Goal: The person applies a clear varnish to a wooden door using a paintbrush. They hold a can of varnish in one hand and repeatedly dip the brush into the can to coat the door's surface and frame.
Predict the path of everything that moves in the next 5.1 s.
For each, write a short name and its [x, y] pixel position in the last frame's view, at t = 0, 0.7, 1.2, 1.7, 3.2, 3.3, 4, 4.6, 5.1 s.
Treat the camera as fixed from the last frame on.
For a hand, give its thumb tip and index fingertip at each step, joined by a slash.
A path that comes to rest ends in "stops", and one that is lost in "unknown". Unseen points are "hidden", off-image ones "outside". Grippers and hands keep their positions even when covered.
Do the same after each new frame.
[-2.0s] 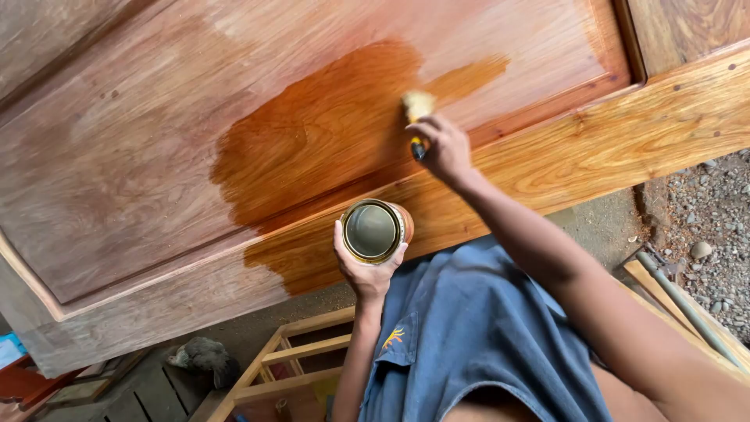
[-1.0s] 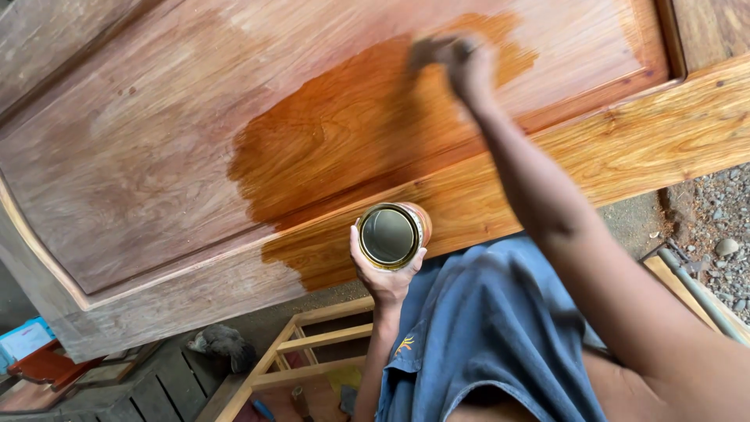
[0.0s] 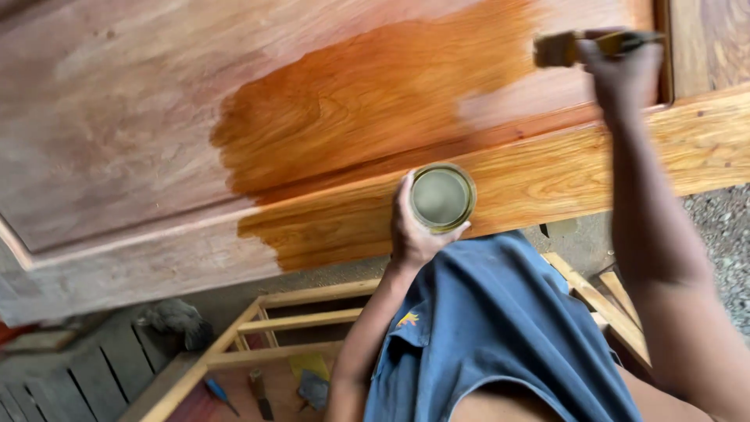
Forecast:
open varnish can: [441, 197] [511, 186] [506, 185] [440, 200] [447, 212] [447, 214] [456, 218] [467, 222] [477, 220]
yellow-handled paintbrush: [592, 47] [557, 180] [628, 177] [606, 64] outside [633, 1] [509, 87] [729, 17] [691, 36]
left hand: [466, 224]/[407, 178] [527, 221]/[484, 161] [525, 216]/[476, 160] [467, 220]/[402, 187] [476, 232]/[399, 213] [477, 233]/[400, 214] [484, 238]/[412, 206] [497, 240]/[425, 210] [505, 241]/[436, 207]
right hand: [581, 39]/[586, 36] [539, 186]/[548, 174] [610, 172]/[623, 169] [609, 52]/[616, 53] [617, 4]/outside unknown

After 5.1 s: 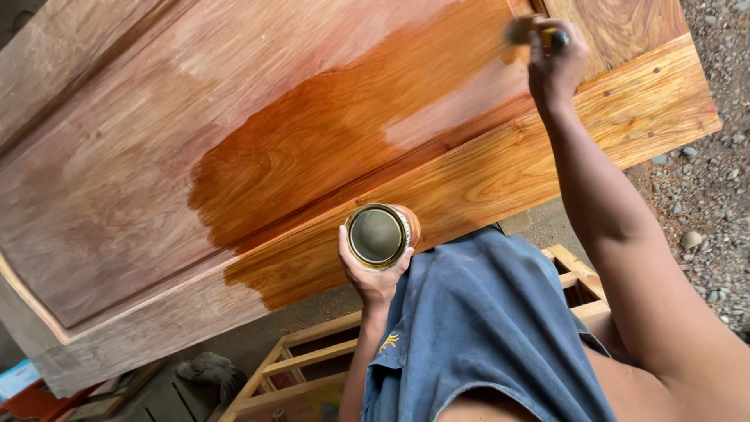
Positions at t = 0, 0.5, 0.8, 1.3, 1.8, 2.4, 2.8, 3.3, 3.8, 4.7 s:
open varnish can: [381, 234] [422, 199] [433, 190] [417, 191] [369, 227] [371, 230] [368, 237] [357, 244] [334, 249] [319, 265]
yellow-handled paintbrush: [537, 34] [457, 167] [446, 179] [527, 138] [512, 113] [555, 85] [562, 50] [462, 125] [394, 170] [377, 163]
left hand: [411, 249]/[341, 230] [449, 221]/[390, 183] [459, 215]/[400, 174] [444, 216]/[383, 178] [399, 241]/[332, 224] [400, 247]/[330, 232] [398, 250]/[328, 237] [387, 255]/[318, 243] [364, 262]/[299, 250] [345, 278]/[284, 264]
right hand: [522, 39]/[519, 37] [451, 169]/[452, 161] [437, 188]/[436, 181] [510, 140]/[516, 132] [508, 120]/[507, 116] [553, 90]/[548, 92] [548, 63]/[546, 59] [471, 137]/[461, 131] [405, 181]/[396, 175] [378, 169]/[376, 168]

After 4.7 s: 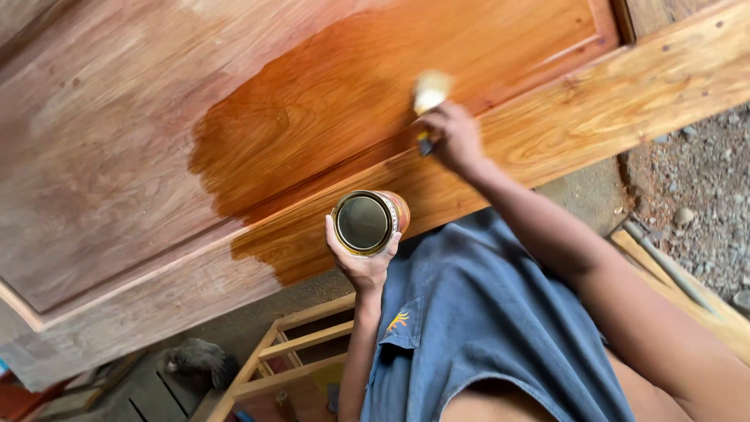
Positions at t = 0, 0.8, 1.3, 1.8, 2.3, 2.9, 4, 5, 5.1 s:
open varnish can: [368, 222] [438, 218] [663, 166] [668, 157] [521, 187] [458, 206] [746, 88] outside outside
yellow-handled paintbrush: [428, 111] outside outside outside outside [415, 82] outside outside outside
left hand: [399, 236]/[328, 221] [469, 233]/[396, 216] [698, 185]/[613, 165] [708, 173]/[618, 158] [556, 181]/[484, 201] [490, 197]/[426, 226] outside/[695, 101] outside outside
right hand: [429, 118]/[427, 117] outside outside outside outside [416, 80]/[415, 75] outside outside outside

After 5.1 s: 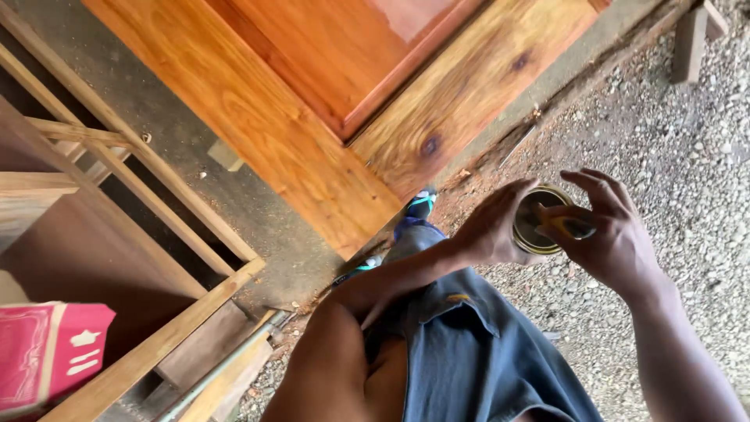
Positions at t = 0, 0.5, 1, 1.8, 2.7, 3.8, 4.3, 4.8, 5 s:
open varnish can: [540, 220] [653, 105] outside outside outside [464, 18] [467, 30] [466, 55] [466, 50]
yellow-handled paintbrush: [560, 223] outside outside outside outside outside outside outside outside
left hand: [541, 261]/[534, 176] [656, 152]/[641, 61] outside/[740, 14] outside outside [495, 2]/[436, 45] [499, 12]/[439, 59] [496, 35]/[437, 81] [495, 31]/[439, 80]
right hand: [551, 224]/[554, 209] outside unknown

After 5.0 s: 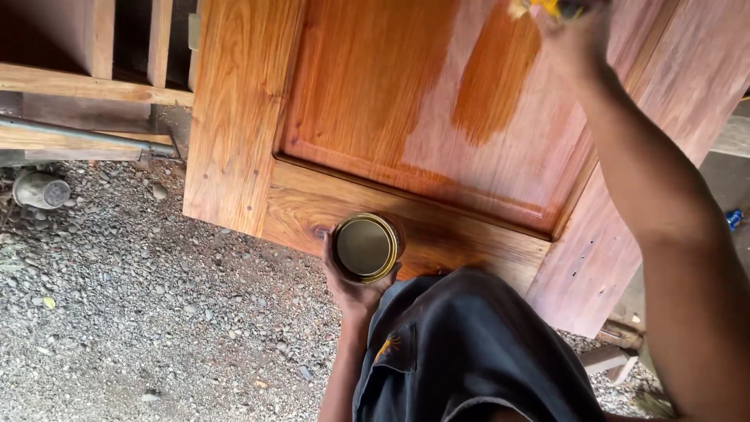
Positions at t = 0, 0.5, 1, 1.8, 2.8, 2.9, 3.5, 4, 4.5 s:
open varnish can: [367, 246] [355, 254] [348, 258] [343, 274] [363, 275] [363, 272] [358, 272] [394, 281] [462, 271]
yellow-handled paintbrush: [544, 6] [463, 70] [432, 186] [430, 148] [454, 199] [468, 185] [470, 215] [448, 200] [481, 285]
left hand: [398, 264]/[325, 237] [389, 270]/[314, 243] [382, 273]/[305, 242] [377, 291]/[301, 263] [393, 295]/[325, 264] [392, 293]/[323, 263] [389, 294]/[320, 259] [420, 309]/[361, 260] [471, 301]/[443, 240]
right hand: [524, 19]/[535, 8] [463, 79]/[465, 81] [438, 187]/[433, 178] [427, 149]/[430, 146] [455, 204]/[452, 201] [462, 191]/[460, 181] [462, 213]/[463, 210] [448, 198]/[450, 195] [471, 290]/[472, 274]

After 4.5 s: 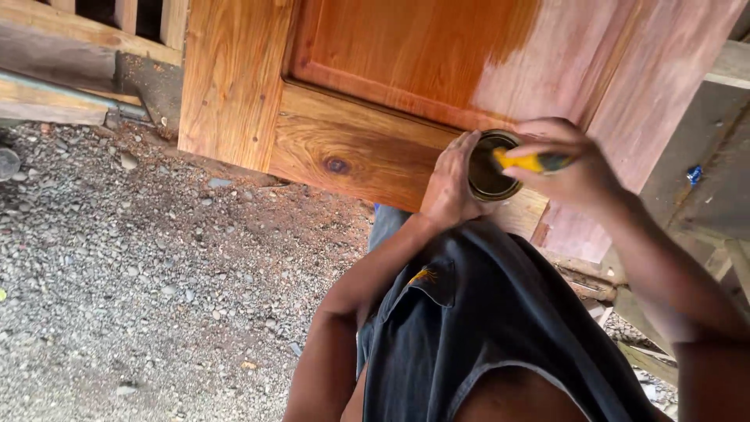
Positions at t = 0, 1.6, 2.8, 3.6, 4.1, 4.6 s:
open varnish can: [493, 166] [463, 140] [448, 153] [439, 157] [452, 154] [471, 155]
yellow-handled paintbrush: [525, 161] hidden [533, 127] [541, 40] [582, 135] [642, 75]
left hand: [501, 199]/[475, 134] [491, 170]/[427, 119] [476, 182]/[414, 126] [465, 185]/[404, 135] [479, 185]/[422, 127] [494, 190]/[439, 127]

